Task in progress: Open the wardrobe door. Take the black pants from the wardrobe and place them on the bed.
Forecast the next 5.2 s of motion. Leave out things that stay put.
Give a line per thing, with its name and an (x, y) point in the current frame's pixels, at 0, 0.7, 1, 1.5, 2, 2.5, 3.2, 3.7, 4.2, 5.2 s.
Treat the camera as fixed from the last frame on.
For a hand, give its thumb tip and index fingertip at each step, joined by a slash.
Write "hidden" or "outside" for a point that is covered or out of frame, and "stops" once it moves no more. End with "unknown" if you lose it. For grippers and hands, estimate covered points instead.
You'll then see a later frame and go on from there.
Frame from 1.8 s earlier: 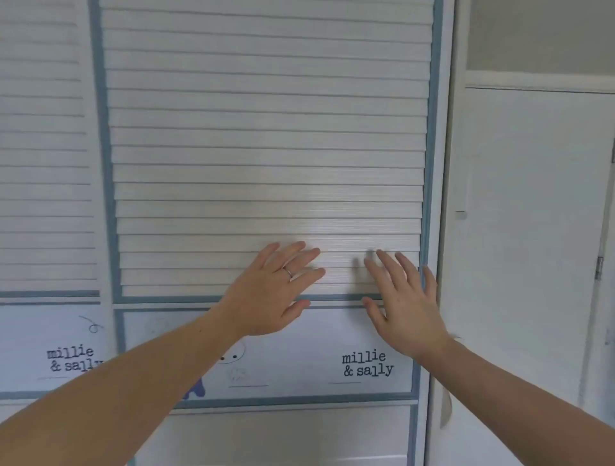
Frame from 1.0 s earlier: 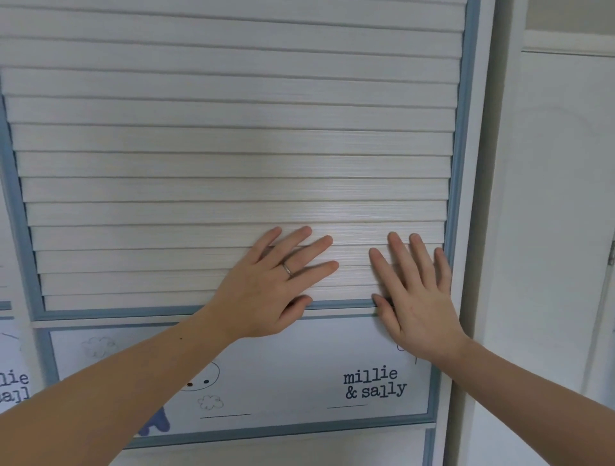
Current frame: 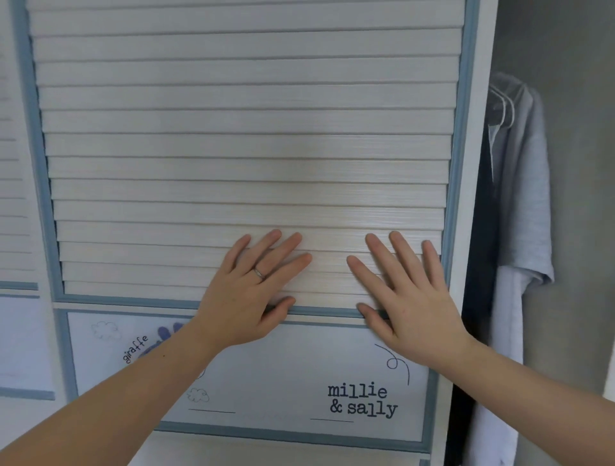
white louvered sliding wardrobe door: (245, 227) (139, 217) (100, 213) (28, 206) outside outside outside outside hidden hidden
black pants on a hanger: (478, 279) (478, 279) (478, 279) (478, 279) (478, 279) (478, 279) (478, 279) (478, 279) (478, 279) (343, 186)
left hand: (289, 288)/(301, 249) (199, 282)/(191, 241) (168, 283)/(149, 242) (108, 281)/(76, 246) (54, 276)/(20, 244) (47, 277)/(12, 245) (141, 188)/(125, 142) (347, 138)/(336, 112) (377, 130)/(365, 127) (364, 120)/(350, 116)
right hand: (363, 297)/(357, 254) (266, 293)/(249, 254) (226, 295)/(209, 255) (160, 297)/(144, 256) (101, 297)/(89, 255) (97, 296)/(83, 255) (212, 214)/(192, 163) (408, 108)/(399, 70) (399, 86)/(405, 81) (382, 54)/(390, 59)

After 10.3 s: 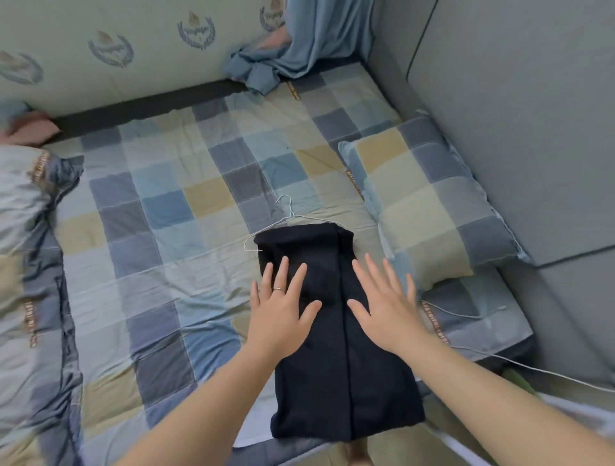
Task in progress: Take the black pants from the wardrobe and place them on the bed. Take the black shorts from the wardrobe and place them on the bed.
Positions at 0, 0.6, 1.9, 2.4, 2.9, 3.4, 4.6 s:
left hand: (316, 297)/(302, 261) outside/(457, 460) unknown
right hand: (351, 295)/(358, 255) outside unknown

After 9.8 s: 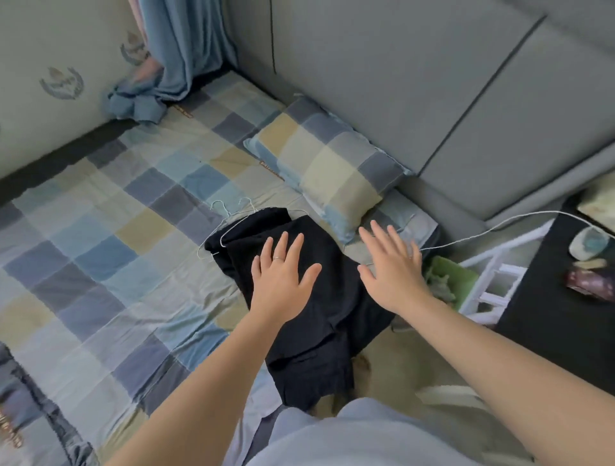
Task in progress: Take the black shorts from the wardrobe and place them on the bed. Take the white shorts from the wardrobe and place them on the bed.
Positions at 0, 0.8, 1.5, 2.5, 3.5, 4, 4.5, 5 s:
left hand: (315, 261)/(298, 232) outside unknown
right hand: (361, 262)/(364, 226) outside unknown

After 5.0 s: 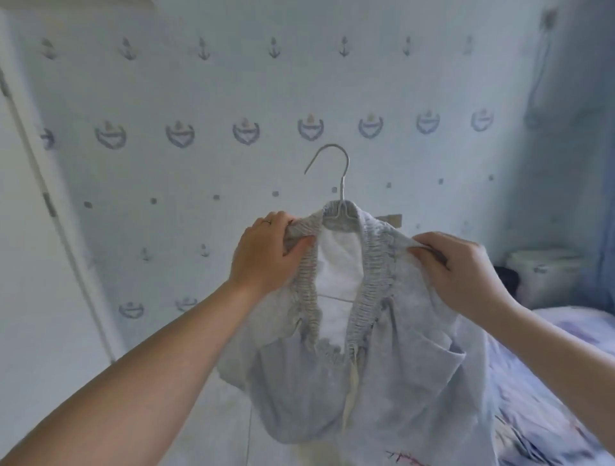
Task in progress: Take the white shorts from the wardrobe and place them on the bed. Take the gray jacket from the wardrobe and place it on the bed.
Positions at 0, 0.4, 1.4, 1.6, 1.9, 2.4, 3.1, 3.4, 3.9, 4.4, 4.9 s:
white drawstring shorts on a hanger: (360, 351) (459, 393) outside outside outside outside outside outside outside outside hidden
left hand: (312, 238)/(297, 231) (447, 320)/(426, 316) (608, 456)/(579, 434) outside outside outside outside outside/(614, 461) (506, 447)/(482, 432) outside outside
right hand: (413, 251)/(408, 254) (540, 359)/(542, 361) outside outside outside outside outside outside (551, 465)/(532, 434) outside outside

